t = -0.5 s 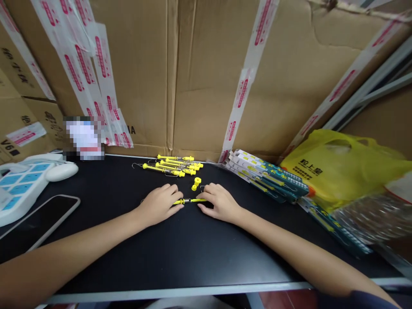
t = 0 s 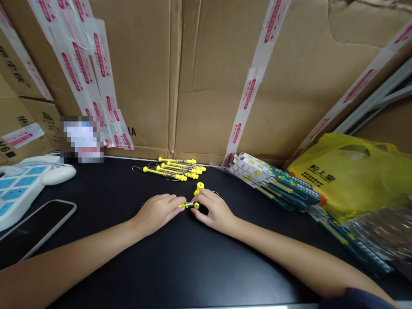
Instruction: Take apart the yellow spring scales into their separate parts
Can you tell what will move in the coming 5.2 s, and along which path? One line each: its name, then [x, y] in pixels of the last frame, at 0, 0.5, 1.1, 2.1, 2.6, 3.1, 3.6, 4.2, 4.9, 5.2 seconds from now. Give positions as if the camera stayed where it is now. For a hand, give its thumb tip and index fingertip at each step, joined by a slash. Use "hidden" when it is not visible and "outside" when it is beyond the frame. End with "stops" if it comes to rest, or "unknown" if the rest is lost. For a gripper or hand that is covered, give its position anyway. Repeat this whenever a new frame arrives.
yellow spring scale rod with metal tip: [182, 206] [178, 207] [175, 206] [181, 209] [185, 210] [181, 204] [177, 205] [179, 207] [198, 200] [197, 205]
short yellow plastic end piece: [196, 205] [198, 204] [205, 203] [196, 212] [192, 211] [198, 207] [207, 188] [204, 192] stops
metal hook: hidden hidden hidden [151, 203] [147, 203] [143, 200] [147, 197] [163, 205] [183, 214] [183, 234]
round yellow ring cap: hidden hidden hidden hidden hidden hidden hidden hidden [185, 208] [184, 219]
left hand: [182, 209]/[184, 204] [183, 209]/[186, 203] [183, 208]/[186, 199] [185, 211]/[188, 210] [184, 211]/[187, 210] [181, 207]/[184, 204] [182, 207]/[183, 203] [180, 208]/[188, 201] [175, 199]/[181, 199] [184, 222]/[196, 216]
right hand: [195, 209]/[193, 205] [197, 208]/[195, 205] [202, 201]/[199, 208] [195, 214]/[196, 216] [196, 211]/[196, 218] [201, 204]/[199, 214] [213, 187]/[209, 187] [201, 209]/[198, 198] [211, 190]/[207, 194] [208, 192]/[204, 198]

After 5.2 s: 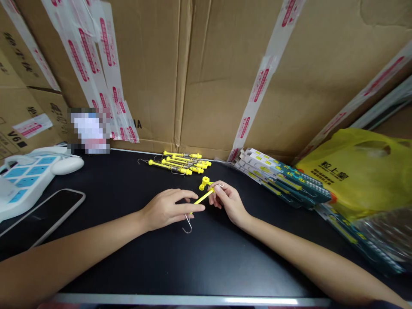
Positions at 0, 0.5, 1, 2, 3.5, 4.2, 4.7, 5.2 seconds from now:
yellow spring scale rod with metal tip: [202, 198] [186, 215] [186, 201] [190, 213] [189, 208] [191, 209] [193, 209] [195, 206]
metal hook: [187, 226] [184, 251] [197, 207] [196, 219] [197, 202] stops
round yellow ring cap: [189, 211] [188, 233] [190, 202] hidden hidden hidden hidden hidden
left hand: [190, 214]/[202, 209] [191, 222]/[191, 224] [184, 200]/[191, 197] [193, 216]/[204, 198] [189, 210]/[196, 196] stops
right hand: [214, 186]/[210, 192] [212, 190]/[205, 202] [197, 217]/[197, 222] [200, 207]/[203, 216] [193, 216]/[195, 224] [194, 215]/[197, 227] [194, 215]/[197, 227] [192, 210]/[196, 223]

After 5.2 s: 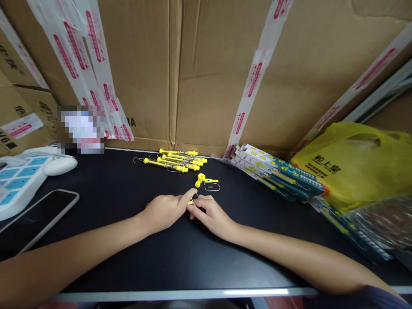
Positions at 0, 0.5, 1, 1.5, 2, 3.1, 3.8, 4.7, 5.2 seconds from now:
yellow spring scale rod with metal tip: [190, 203] [189, 203] [189, 204] [190, 204] [190, 204] [179, 192] [182, 197] [188, 210] [187, 197]
metal hook: [195, 198] [195, 196] [194, 198] [193, 198] [194, 197] [199, 196] [210, 186] stops
round yellow ring cap: hidden hidden hidden hidden hidden hidden hidden [180, 215] [180, 198]
left hand: [184, 204]/[193, 191] [185, 204]/[181, 205] [184, 205]/[179, 209] [184, 207]/[182, 209] [185, 207]/[182, 208] [178, 194]/[170, 198] [178, 200]/[182, 202] [189, 217]/[202, 192] [186, 206]/[177, 193]
right hand: [187, 207]/[191, 220] [188, 207]/[194, 222] [189, 208]/[195, 222] [189, 209]/[197, 222] [189, 208]/[197, 223] [195, 207]/[203, 221] [214, 186]/[222, 194] [191, 213]/[190, 214] [201, 198]/[204, 201]

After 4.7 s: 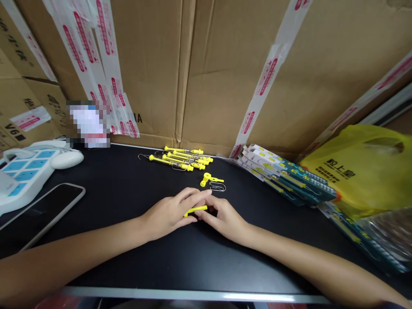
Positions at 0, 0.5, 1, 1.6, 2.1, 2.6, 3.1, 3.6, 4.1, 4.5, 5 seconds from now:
yellow spring scale rod with metal tip: [195, 209] [194, 197] [199, 211] [189, 187] [192, 198] [222, 162] [226, 167] [229, 168] stops
round yellow ring cap: [186, 214] [186, 197] [201, 212] [209, 191] stops
yellow spring scale with clear barrel: [171, 163] [171, 163] [171, 163] [171, 163] [171, 163] [171, 163] [171, 163] [174, 166] [188, 191] [185, 197] [176, 200]
left hand: [195, 217]/[209, 192] [191, 206]/[182, 192] [191, 210]/[197, 208] [181, 186]/[177, 183] [189, 197]/[185, 194] [184, 191]/[188, 187] [176, 182]/[181, 177] [177, 169]/[180, 166] [187, 194]/[194, 185] [186, 200]/[194, 195] [195, 212]/[191, 193]
right hand: [197, 212]/[195, 213] [208, 197]/[210, 201] [199, 220]/[198, 211] [209, 195]/[207, 191] [204, 205]/[201, 204] [229, 169]/[231, 172] [233, 172]/[234, 173] [218, 182]/[216, 182] [214, 195]/[215, 197] [213, 197]/[216, 208] [203, 202]/[209, 211]

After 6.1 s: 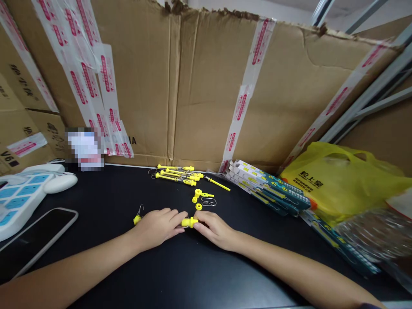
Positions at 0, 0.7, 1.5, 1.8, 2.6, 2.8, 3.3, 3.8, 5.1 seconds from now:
right hand: [193, 224]/[197, 230] [194, 224]/[198, 230] [195, 229]/[200, 231] [195, 230]/[202, 233] [193, 223]/[197, 231] [195, 220]/[199, 231] [197, 222]/[201, 229] [199, 226]/[202, 233] [199, 217]/[201, 221]

